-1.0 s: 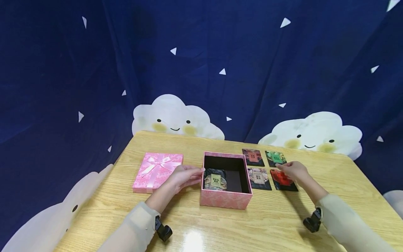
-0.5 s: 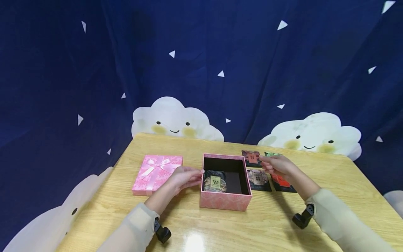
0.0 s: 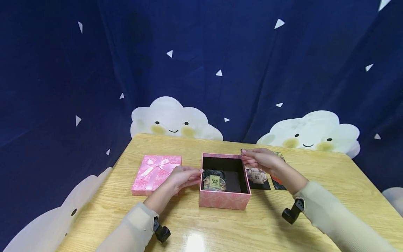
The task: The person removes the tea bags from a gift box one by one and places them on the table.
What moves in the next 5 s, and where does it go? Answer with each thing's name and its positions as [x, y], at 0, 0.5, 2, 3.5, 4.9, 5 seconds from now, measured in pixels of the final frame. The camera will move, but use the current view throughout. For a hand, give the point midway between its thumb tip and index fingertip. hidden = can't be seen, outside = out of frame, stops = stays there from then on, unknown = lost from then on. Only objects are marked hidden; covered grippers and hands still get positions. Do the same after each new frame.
tea bag with pale yellow label: [214, 181] [214, 181] [211, 179] [210, 177] [233, 163] [236, 163]
right hand: [243, 153] [224, 160] [219, 169] [215, 169] [242, 156] [244, 157]

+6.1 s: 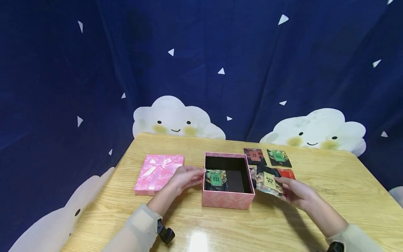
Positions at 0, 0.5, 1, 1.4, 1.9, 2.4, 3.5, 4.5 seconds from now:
tea bag with pale yellow label: [269, 181] [268, 200] [266, 204] stops
right hand: [274, 179] [278, 197] [275, 202] [275, 198] [277, 191] [266, 173] [232, 163] [226, 172]

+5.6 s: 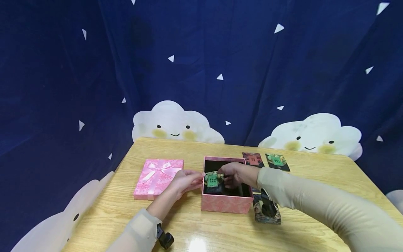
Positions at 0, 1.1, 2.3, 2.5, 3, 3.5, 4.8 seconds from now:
tea bag with green label: [213, 183] [212, 176] [230, 164] [233, 163] [237, 164] [241, 170] hidden
right hand: [221, 175] [216, 174] [235, 159] [238, 159] [244, 161] [248, 164] unknown

